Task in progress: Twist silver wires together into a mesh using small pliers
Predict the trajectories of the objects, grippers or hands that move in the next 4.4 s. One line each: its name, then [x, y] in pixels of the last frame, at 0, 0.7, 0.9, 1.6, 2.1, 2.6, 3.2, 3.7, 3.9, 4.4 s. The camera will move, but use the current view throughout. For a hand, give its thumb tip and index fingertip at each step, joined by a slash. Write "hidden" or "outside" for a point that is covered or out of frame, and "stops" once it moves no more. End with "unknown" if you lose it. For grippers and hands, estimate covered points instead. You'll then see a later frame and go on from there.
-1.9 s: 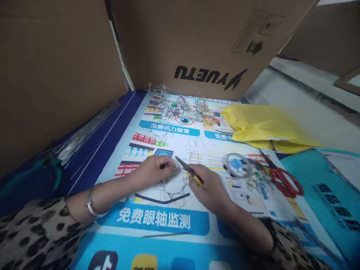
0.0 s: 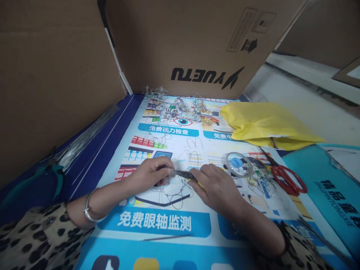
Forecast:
left hand: [173, 170]/[171, 175] [173, 171]/[173, 176] [173, 172]/[173, 176] [171, 168]/[175, 167] [171, 165]/[176, 166] [169, 164]/[173, 164] [171, 164]/[175, 166] [171, 166]/[177, 168] [172, 169]/[179, 169] [172, 169]/[179, 171]

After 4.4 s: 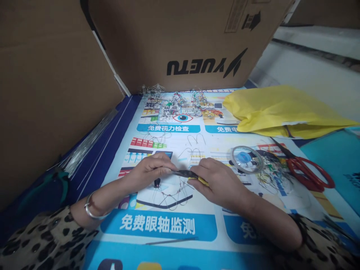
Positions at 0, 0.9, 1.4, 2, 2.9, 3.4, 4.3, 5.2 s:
left hand: [171, 170]/[178, 171] [171, 170]/[178, 170] [171, 170]/[179, 171] [171, 168]/[175, 167] [168, 163]/[170, 168] stops

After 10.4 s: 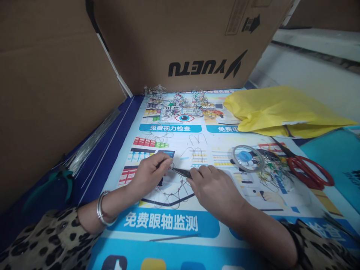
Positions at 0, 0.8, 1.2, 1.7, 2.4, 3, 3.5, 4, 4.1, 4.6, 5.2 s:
left hand: [170, 160]/[169, 167] [169, 162]/[173, 161] [161, 161]/[166, 158] [157, 164]/[164, 162] [153, 178]/[162, 167] [154, 178]/[159, 168] [151, 172]/[158, 167] [153, 192]/[160, 164] [153, 198]/[161, 165] [150, 182]/[163, 170] [149, 180]/[163, 173]
right hand: [190, 179]/[193, 178] [193, 180]/[194, 173] [195, 181]/[193, 171] [194, 180]/[193, 170] [197, 183]/[194, 170] [196, 183]/[194, 170] [195, 184]/[193, 170] [194, 185]/[191, 172] [193, 187]/[190, 174] [194, 184]/[188, 175] [194, 184]/[188, 175]

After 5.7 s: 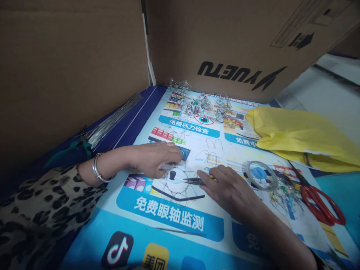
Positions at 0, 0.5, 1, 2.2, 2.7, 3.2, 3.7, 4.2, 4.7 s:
small yellow-handled pliers: [201, 181] [201, 180] [202, 180] [203, 181] [203, 181] [226, 174] [221, 178] [223, 180] [224, 168]
left hand: [164, 172]/[178, 170] [171, 167]/[181, 172] [173, 165]/[181, 171] [174, 157]/[177, 152] [174, 159]/[175, 157] [170, 159]/[178, 154] [171, 159]/[178, 155] [171, 158]/[177, 154] [180, 150]/[183, 145]
right hand: [204, 186]/[200, 175] [205, 184]/[200, 175] [204, 185]/[200, 173] [205, 185]/[203, 174] [204, 186]/[203, 173] [227, 178]/[227, 175] [225, 180]/[225, 180] [230, 182]/[230, 186] [227, 175]/[226, 163]

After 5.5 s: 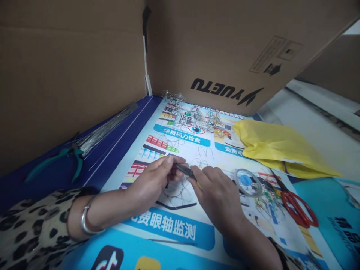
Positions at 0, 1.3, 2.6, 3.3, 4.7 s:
left hand: [173, 157]/[184, 162] [175, 151]/[179, 156] [178, 157]/[180, 161] [178, 158]/[180, 161] [179, 156]/[180, 165]
right hand: [191, 178]/[192, 169] [201, 175]/[198, 166] [202, 177]/[195, 170] [203, 178]/[195, 170] [196, 184]/[193, 178]

